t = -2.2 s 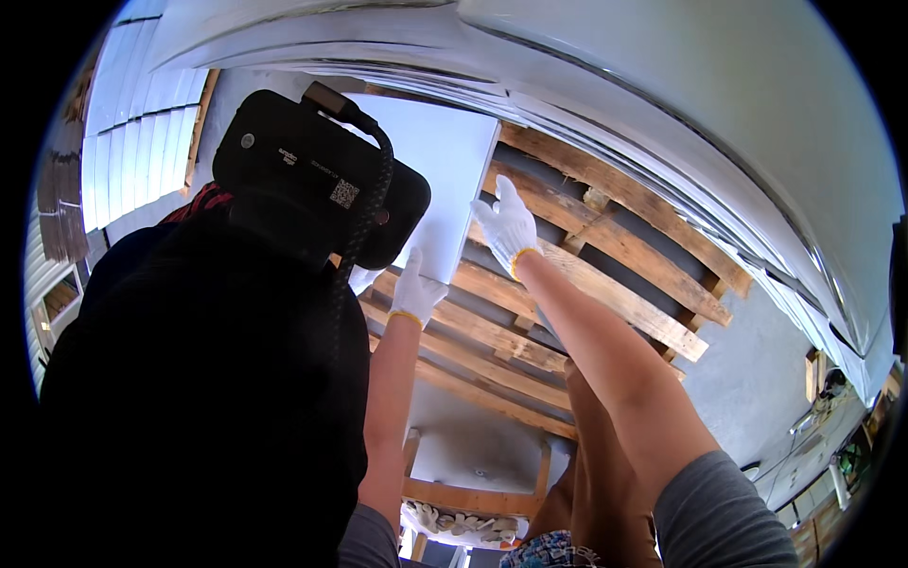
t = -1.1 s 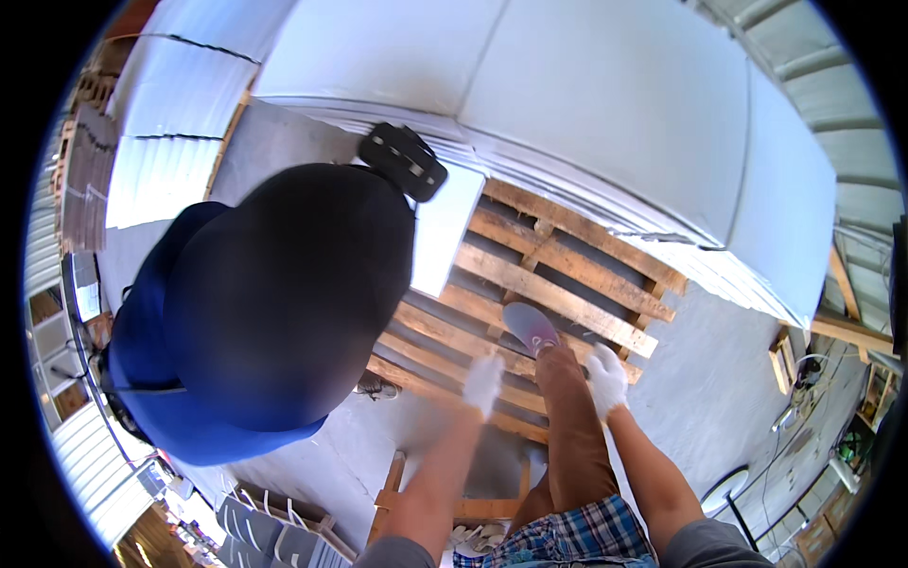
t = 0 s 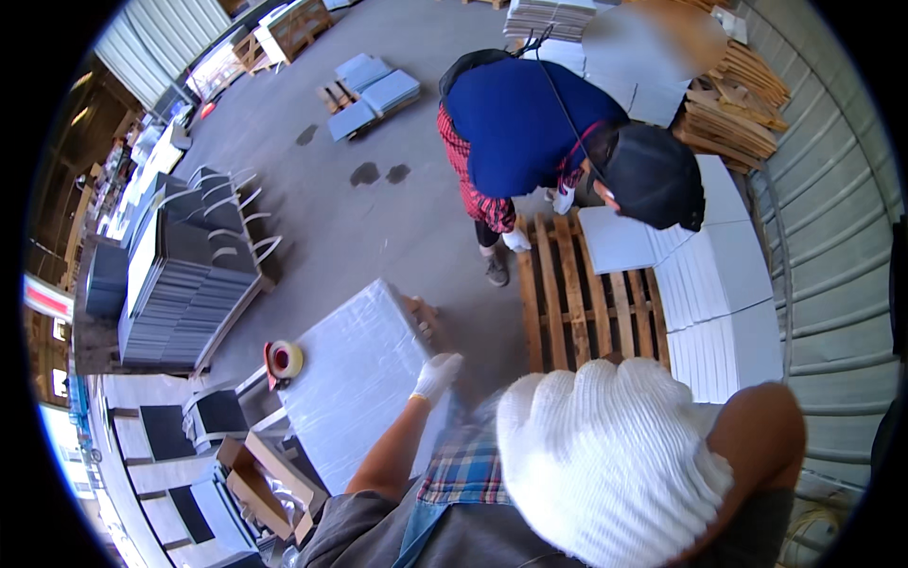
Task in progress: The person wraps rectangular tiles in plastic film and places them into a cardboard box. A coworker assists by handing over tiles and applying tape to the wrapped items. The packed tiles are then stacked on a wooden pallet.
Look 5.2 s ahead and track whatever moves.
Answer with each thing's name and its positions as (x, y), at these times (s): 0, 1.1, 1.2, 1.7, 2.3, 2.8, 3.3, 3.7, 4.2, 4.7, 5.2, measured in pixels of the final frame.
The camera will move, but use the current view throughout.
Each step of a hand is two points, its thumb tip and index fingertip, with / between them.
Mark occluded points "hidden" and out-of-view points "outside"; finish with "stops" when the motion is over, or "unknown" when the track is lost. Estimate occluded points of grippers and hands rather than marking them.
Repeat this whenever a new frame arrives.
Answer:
left hand: (462, 352)/(465, 356) (484, 549)/(482, 549) (482, 555)/(481, 555) outside/(478, 564) outside outside (269, 563)/(275, 558) (240, 531)/(252, 529) (240, 528)/(258, 532) (242, 529)/(258, 534) (245, 542)/(257, 540)
right hand: (552, 438)/(575, 421) (605, 453)/(608, 439) (609, 450)/(610, 437) (540, 474)/(546, 469) (443, 494)/(453, 494) (318, 494)/(326, 491) (274, 505)/(277, 503) (224, 489)/(219, 477) (213, 473)/(208, 459) (204, 469)/(211, 454) (202, 487)/(207, 479)

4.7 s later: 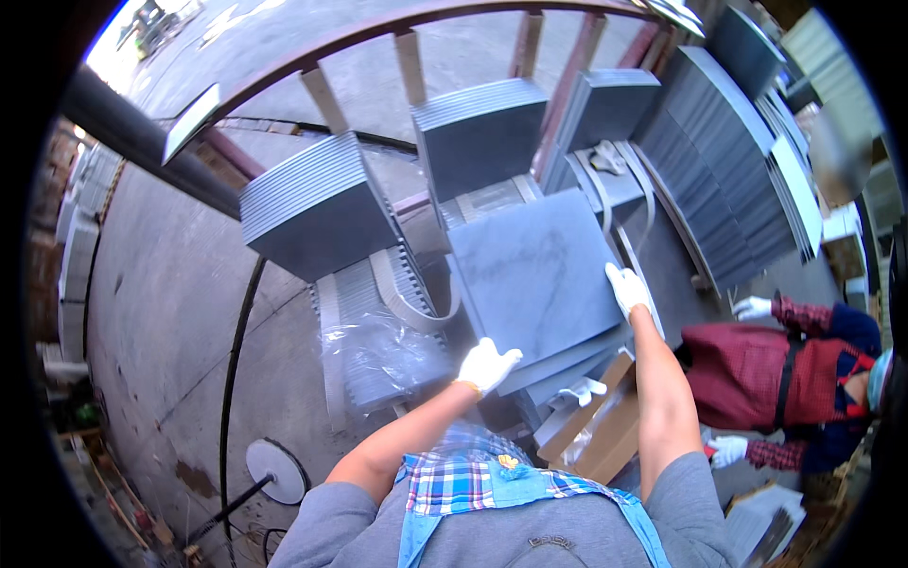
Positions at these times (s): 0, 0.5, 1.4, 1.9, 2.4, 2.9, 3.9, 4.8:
gray tile with dark veins: (536, 280) (542, 298) (613, 476) (624, 515) (625, 509) (626, 509) (625, 508) (644, 495)
left hand: (519, 352)/(491, 355) (465, 318)/(469, 338) (568, 449)/(559, 446) (606, 500)/(587, 491) (604, 493)/(591, 485) (581, 509)/(567, 500) (584, 502)/(566, 499) (597, 506)/(577, 498)
right hand: (608, 266)/(619, 276) (613, 298)/(612, 299) (627, 517)/(608, 516) (627, 548)/(609, 548) (645, 544)/(638, 541) outside (640, 535)/(639, 540) (646, 502)/(655, 500)

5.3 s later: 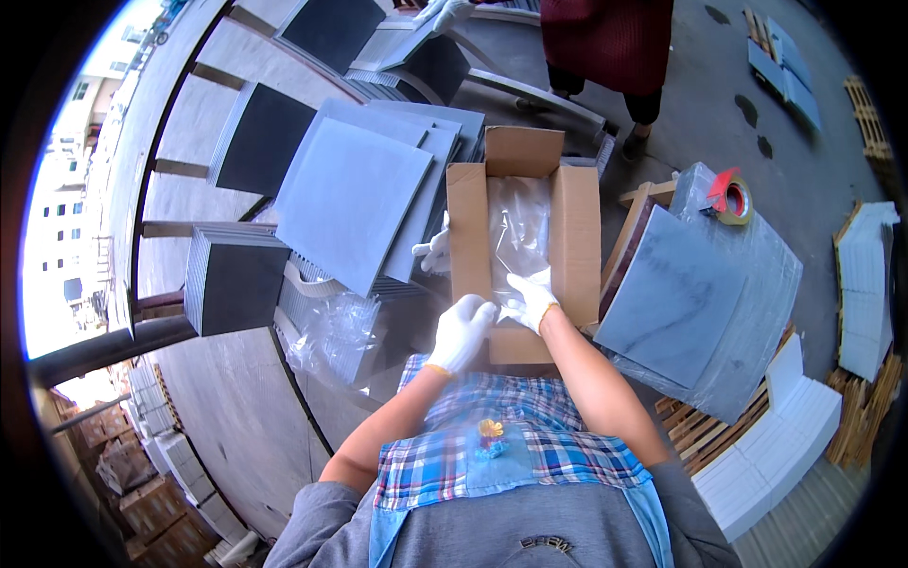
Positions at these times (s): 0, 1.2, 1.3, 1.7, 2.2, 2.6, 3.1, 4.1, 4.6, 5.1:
clear plastic film sheet: (519, 241) (512, 234) (508, 236) (501, 229) (473, 235) (422, 227) (393, 221) (660, 280) (673, 303) (680, 307)
left hand: (490, 306)/(487, 309) (495, 233)/(492, 248) (486, 229)/(484, 243) (485, 233)/(478, 238) (449, 194)/(437, 217) (381, 196)/(375, 228) (365, 174)/(370, 220) (717, 278)/(703, 273) (707, 314)/(720, 292) (704, 304)/(721, 288)
right hand: (506, 279)/(505, 278) (484, 281)/(512, 243) (476, 279)/(499, 246) (489, 273)/(494, 267) (537, 263)/(536, 263) (496, 269)/(484, 244) (504, 282)/(510, 260) (676, 333)/(677, 331) (685, 351)/(685, 345) (691, 373)/(694, 368)

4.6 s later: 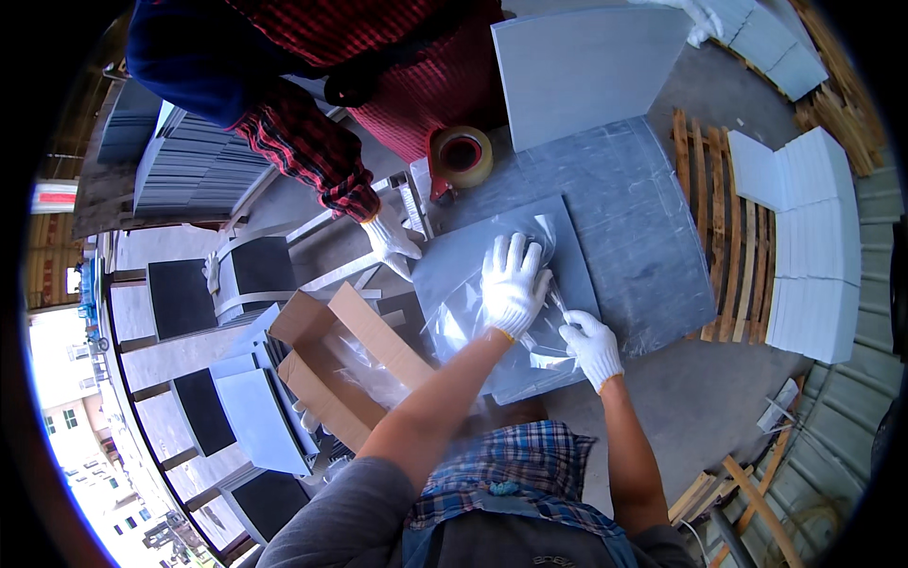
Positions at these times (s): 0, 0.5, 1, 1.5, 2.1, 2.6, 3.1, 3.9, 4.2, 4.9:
clear plastic film sheet: (499, 305) (515, 297) (511, 296) (519, 296) (520, 303) (519, 312) (518, 310) (532, 379) (532, 379) hidden
left hand: (548, 275)/(537, 246) (542, 266)/(542, 236) (566, 286)/(552, 239) (557, 285)/(545, 245) (500, 362)/(482, 289) (508, 311)/(492, 296) (509, 336)/(495, 275) (472, 335)/(463, 295) (452, 355)/(444, 304) (382, 386)/(364, 385)
right hand: (563, 327)/(564, 317) (598, 334)/(604, 322) (579, 328)/(600, 297) (544, 253)/(553, 228) (583, 339)/(570, 270) (600, 339)/(574, 272) (604, 339)/(575, 274) (597, 342)/(598, 269) (615, 336)/(630, 270) (550, 405)/(553, 390)

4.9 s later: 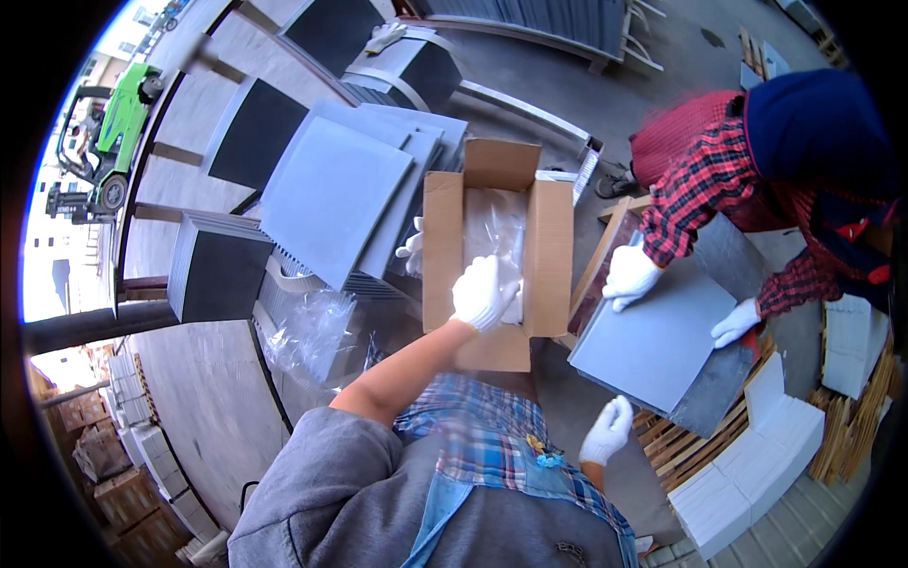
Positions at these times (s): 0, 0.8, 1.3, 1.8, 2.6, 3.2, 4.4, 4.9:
plain gray square tile: (336, 199) (347, 196) (351, 205) (351, 202) (396, 253) (632, 333) (655, 323) (655, 323)
left hand: (518, 285)/(500, 268) (333, 268)/(349, 275) (332, 267)/(355, 274) (327, 250)/(338, 258) (317, 269)/(335, 269) (581, 289)/(575, 299) (517, 272)/(487, 244) (530, 296)/(523, 296)
right hand: (612, 406)/(620, 398) (389, 226)/(392, 192) (399, 162)/(413, 129) (397, 145)/(420, 143) (461, 275)/(478, 293) (666, 392)/(654, 404) (649, 360)/(676, 357) (542, 304)/(554, 292)

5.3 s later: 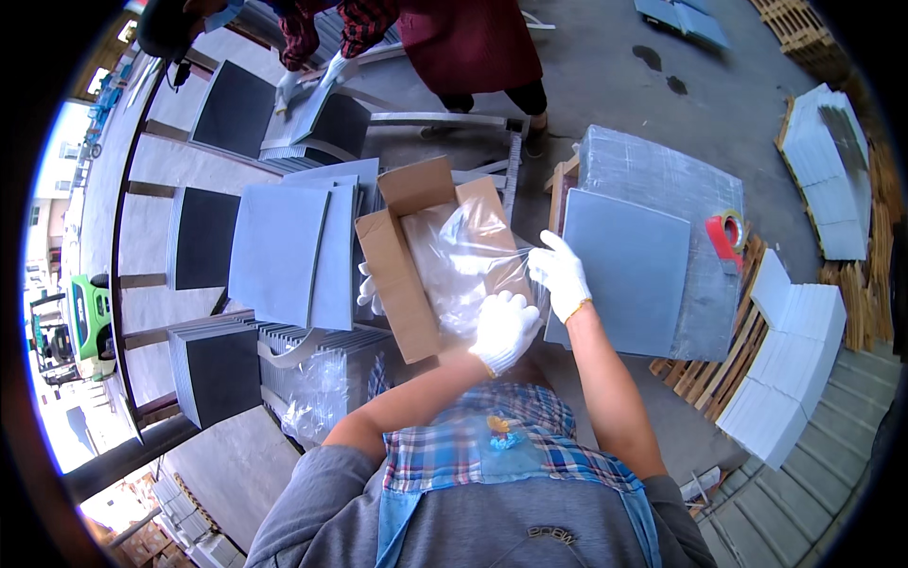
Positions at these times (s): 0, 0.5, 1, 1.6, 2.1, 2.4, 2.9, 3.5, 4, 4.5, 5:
clear plastic film sheet: (480, 258) (583, 262) (593, 285) (616, 277) (615, 259) (618, 267) (617, 271) (619, 268) (614, 273) (614, 273) hidden
left hand: (533, 321)/(529, 321) (601, 321)/(598, 312) (640, 291)/(636, 270) (626, 223)/(628, 190) (639, 278)/(648, 250) (645, 297)/(655, 265) (631, 287)/(639, 255) (612, 242)/(606, 206) (607, 236)/(597, 203) (535, 222)/(533, 218) (538, 231)/(542, 237)
right hand: (535, 254)/(542, 235) (640, 259)/(650, 247) (647, 267)/(654, 249) (679, 278)/(688, 272) (670, 277)/(678, 268) (673, 284)/(677, 272) (662, 255)/(672, 241) (644, 288)/(666, 276) (645, 287)/(668, 275) (664, 306)/(680, 298) (680, 352)/(693, 349)

